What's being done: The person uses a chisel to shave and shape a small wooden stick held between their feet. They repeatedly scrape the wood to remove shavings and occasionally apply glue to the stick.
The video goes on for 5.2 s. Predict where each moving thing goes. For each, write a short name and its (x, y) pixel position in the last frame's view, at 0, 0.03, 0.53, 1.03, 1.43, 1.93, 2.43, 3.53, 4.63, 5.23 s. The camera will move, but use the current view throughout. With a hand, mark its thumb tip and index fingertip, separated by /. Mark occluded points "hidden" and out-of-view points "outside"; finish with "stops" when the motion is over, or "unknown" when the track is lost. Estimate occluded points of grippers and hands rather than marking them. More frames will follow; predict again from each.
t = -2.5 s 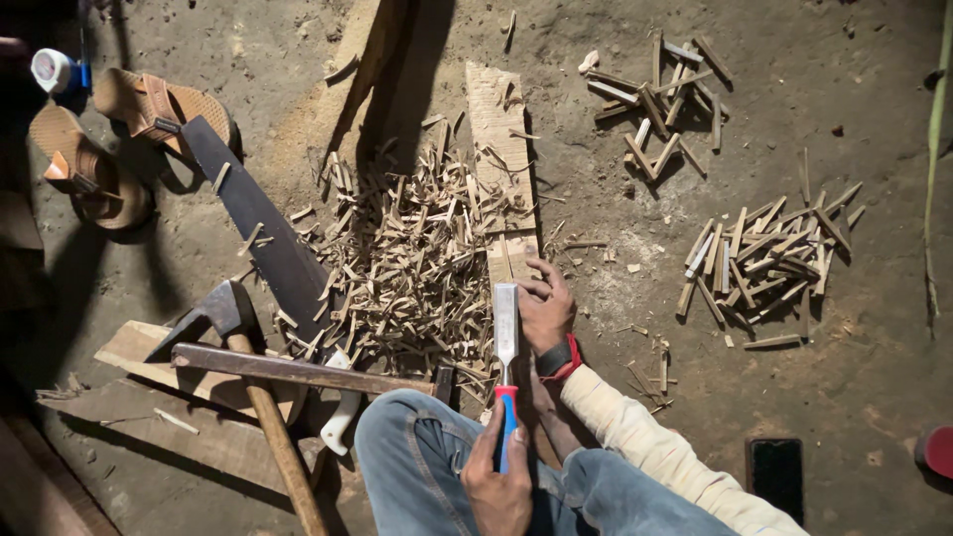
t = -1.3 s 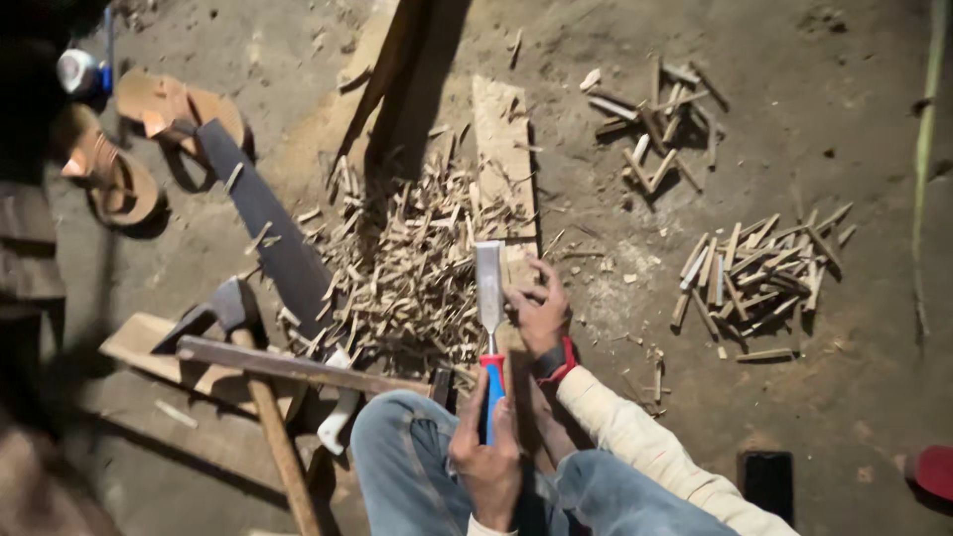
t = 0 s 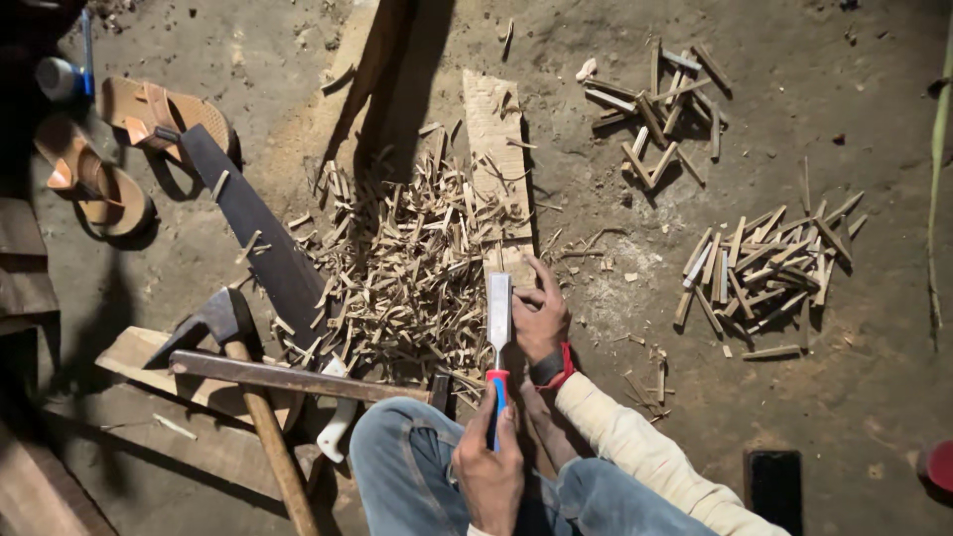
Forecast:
chisel with blue and red handle: (497, 363) (497, 361) (498, 334) (473, 334) (484, 370) (497, 357) (503, 338) (451, 323) (508, 355) (501, 329)
small wooden stick: (500, 261) (500, 259) (501, 248) (505, 267) (508, 266) (506, 263) (502, 256) (515, 281) (504, 261) (502, 251)
left hand: (505, 412)/(490, 385) (504, 409)/(489, 383) (507, 372)/(493, 347) (484, 387)/(465, 358) (493, 421)/(477, 395) (503, 406)/(490, 378) (512, 382)/(498, 360) (466, 376)/(447, 347) (511, 403)/(499, 378) (506, 378)/(495, 351)
right hand: (511, 294)/(532, 257) (511, 293)/(532, 256) (513, 281)/(531, 243) (506, 285)/(518, 256) (517, 287)/(518, 274) (515, 292)/(509, 291) (517, 295)/(513, 291) (516, 269)/(505, 276) (512, 290)/(497, 284) (505, 286)/(493, 282)

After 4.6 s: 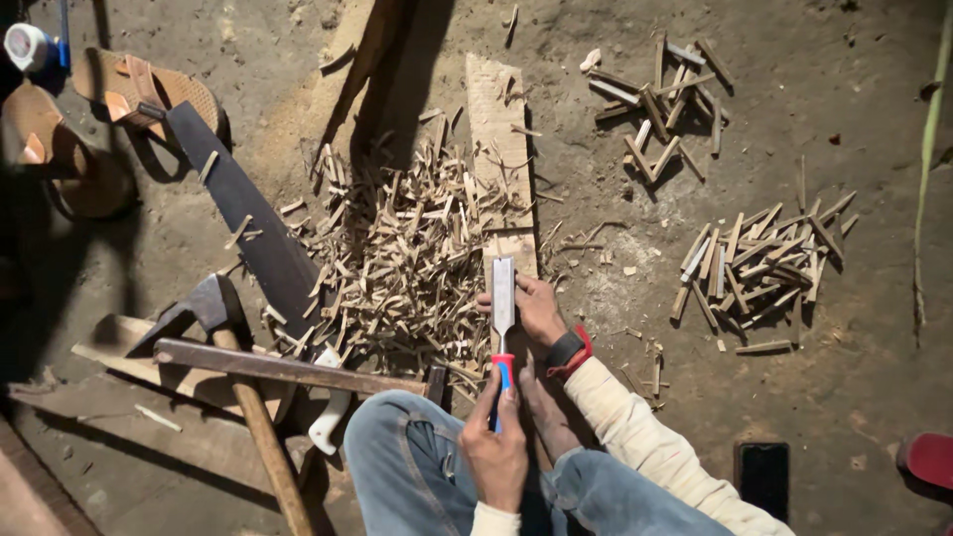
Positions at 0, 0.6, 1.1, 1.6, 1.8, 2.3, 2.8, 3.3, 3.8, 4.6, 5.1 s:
chisel with blue and red handle: (503, 347) (497, 321) (463, 358) (470, 368) (469, 366) (474, 366) (488, 362) (478, 363) (477, 366) (498, 380) (497, 379)
small wooden stick: (499, 253) (497, 242) (501, 282) (604, 290) (671, 305) hidden hidden hidden hidden hidden hidden
small wooden stick: (640, 158) (640, 158) (640, 158) (640, 158) (640, 158) (634, 157) (532, 263) (514, 268) (507, 259) stops
left hand: (505, 395)/(494, 370) (502, 370)/(490, 343) (473, 411)/(458, 387) (476, 417)/(461, 390) (477, 411)/(462, 384) (481, 409)/(465, 384) (498, 413)/(483, 387) (488, 414)/(473, 390) (489, 425)/(468, 395) (498, 436)/(484, 406) (499, 436)/(485, 406)
right hand: (506, 282)/(491, 276) (500, 278)/(487, 274) (514, 283)/(494, 282) (631, 286)/(608, 277) (664, 306)/(637, 295) (627, 174)/(640, 161) (532, 282)/(534, 264) (521, 296)/(526, 261) (513, 286)/(523, 256) (504, 286)/(525, 248) (507, 286)/(529, 243)

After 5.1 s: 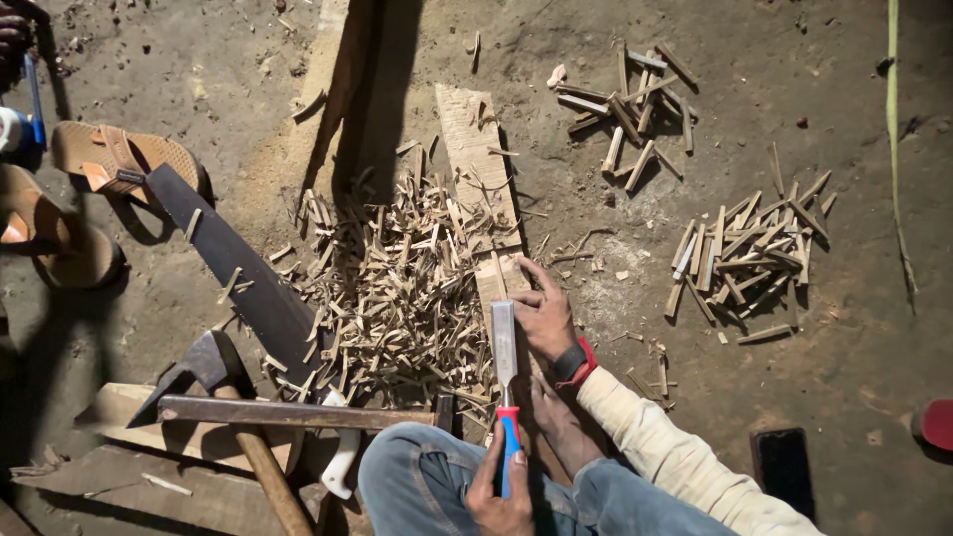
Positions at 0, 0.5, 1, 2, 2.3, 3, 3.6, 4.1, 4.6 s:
chisel with blue and red handle: (506, 398) (490, 343) (511, 395) (511, 398) (504, 346) (455, 378) (503, 366) (497, 393) (499, 397)
left hand: (515, 455)/(498, 426) (501, 400)/(484, 373) (517, 456)/(502, 427) (516, 455)/(500, 425) (511, 399)/(497, 376) (470, 429)/(452, 404) (508, 418)/(494, 389) (506, 450)/(495, 421) (512, 454)/(495, 426)
right hand: (504, 302)/(520, 257) (509, 303)/(539, 247) (498, 309)/(531, 250) (497, 308)/(531, 249) (514, 302)/(544, 242) (522, 288)/(518, 269) (520, 297)/(517, 293) (509, 304)/(508, 297) (506, 305)/(504, 293)

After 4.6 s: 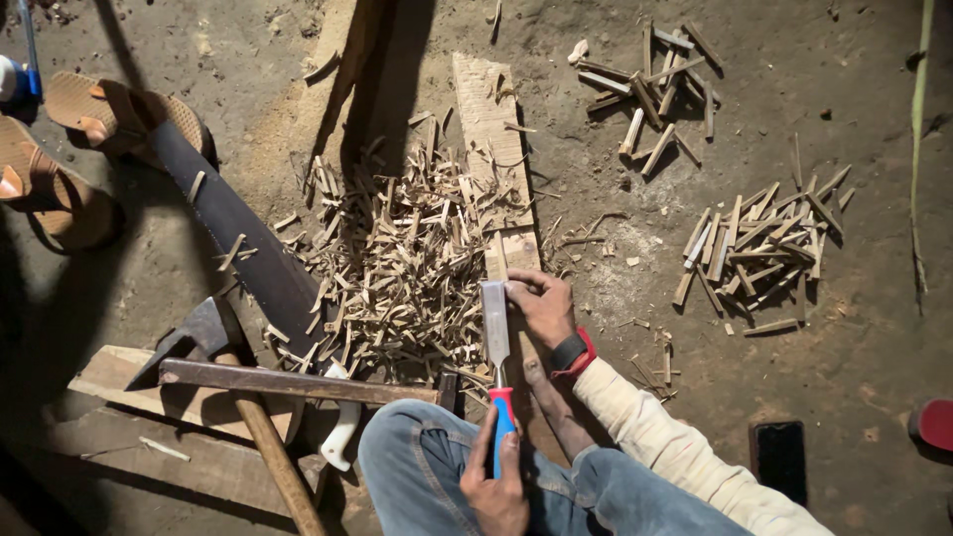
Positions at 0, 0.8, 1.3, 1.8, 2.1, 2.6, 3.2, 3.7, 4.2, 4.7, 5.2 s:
chisel with blue and red handle: (499, 378) (510, 383) (508, 381) (500, 323) (503, 364) (496, 319) (501, 325) (466, 346) (495, 348) (497, 358) (496, 319)
left hand: (509, 435)/(494, 406) (516, 439)/(501, 409) (513, 434)/(498, 406) (505, 370)/(491, 349) (508, 411)/(495, 384) (497, 361)/(488, 338) (506, 370)/(496, 351) (472, 396)/(463, 370) (496, 397)/(486, 371) (499, 409)/(488, 381) (501, 361)/(491, 341)

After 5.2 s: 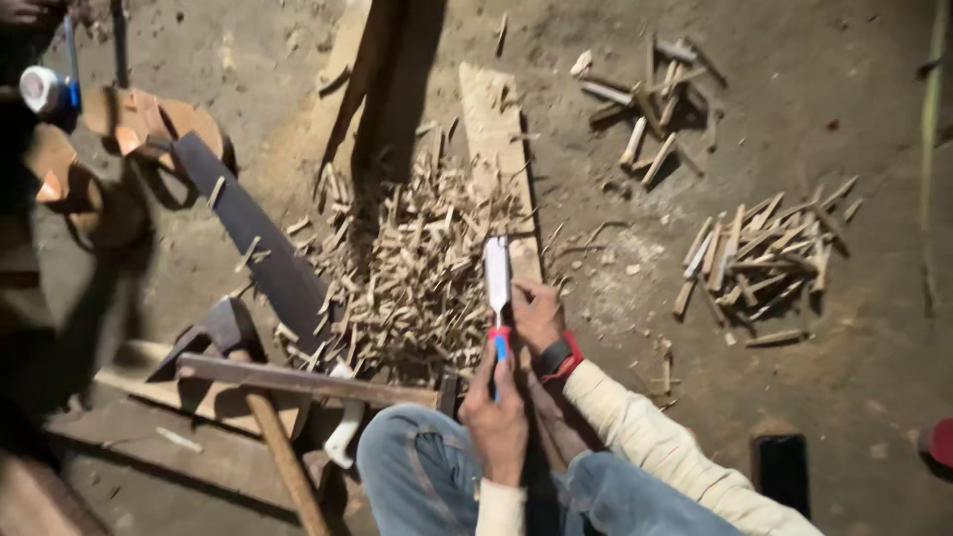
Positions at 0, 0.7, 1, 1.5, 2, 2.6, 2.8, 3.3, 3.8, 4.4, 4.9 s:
chisel with blue and red handle: (499, 323) (501, 340) (497, 305) (488, 345) (507, 356) (506, 312) (504, 300) (501, 332) (521, 326) (550, 329) (544, 340)
small wooden stick: (499, 253) (497, 254) (499, 259) (501, 268) (503, 258) (504, 243) (505, 234) (528, 250) (464, 281) (458, 307) (441, 321)
left hand: (503, 365)/(494, 345) (502, 385)/(492, 364) (500, 342)/(489, 320) (497, 389)/(483, 359) (510, 405)/(498, 378) (508, 354)/(499, 333) (507, 329)/(499, 306) (510, 376)/(498, 354) (535, 364)/(518, 340) (560, 367)/(543, 340) (560, 360)/(540, 334)
right hand: (512, 286)/(507, 283) (508, 292)/(506, 284) (506, 272)/(504, 269) (500, 272)/(498, 274) (515, 284)/(505, 284) (515, 274)/(511, 270) (510, 255)/(508, 247) (530, 246)/(525, 252) (492, 283)/(481, 265) (496, 299)/(485, 279) (476, 309)/(464, 289)

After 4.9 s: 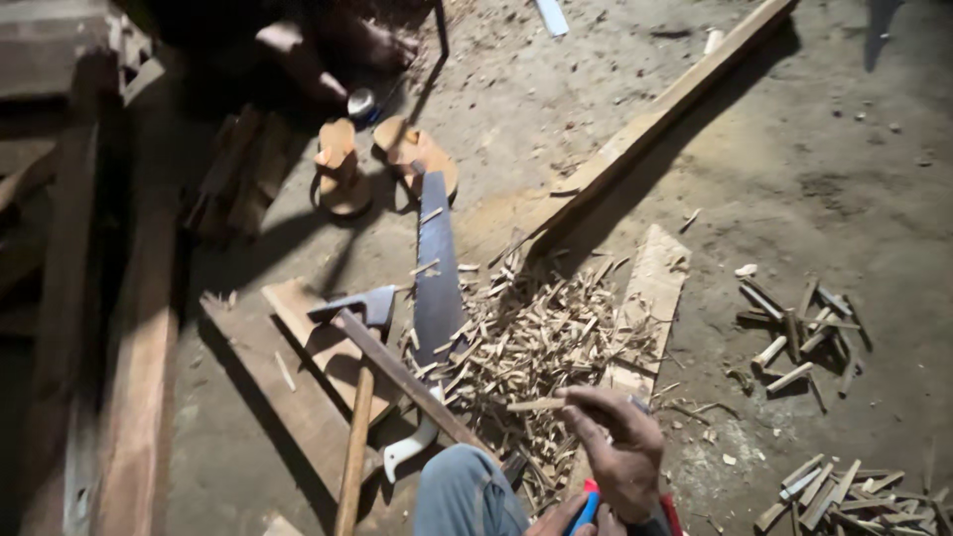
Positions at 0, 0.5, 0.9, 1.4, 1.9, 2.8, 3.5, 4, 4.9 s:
chisel with blue and red handle: (593, 488) (597, 477) (598, 474) (599, 473) (568, 482) (503, 440) (528, 458) (548, 492) (553, 502)
small wooden stick: (539, 405) (584, 377) (677, 354) (669, 365) (790, 445) hidden (787, 476) stops
small wooden stick: (789, 377) (789, 377) (789, 377) (789, 377) (789, 377) (810, 388) (622, 395) (613, 397) (609, 392)
left hand: (600, 518)/(591, 480) (594, 514)/(586, 481) (593, 510)/(582, 479) (598, 499)/(589, 465) (556, 533)/(552, 499) (512, 499)/(496, 466) (518, 517)/(510, 484) outside/(528, 514) outside/(535, 521)
right hand: (574, 413)/(574, 390) (608, 383)/(610, 360) (706, 359)/(711, 343) (688, 372)/(703, 361) (780, 466)/(805, 468) (796, 367)/(814, 358) (613, 423)/(617, 410) (596, 422)/(622, 401) (592, 424)/(630, 405)

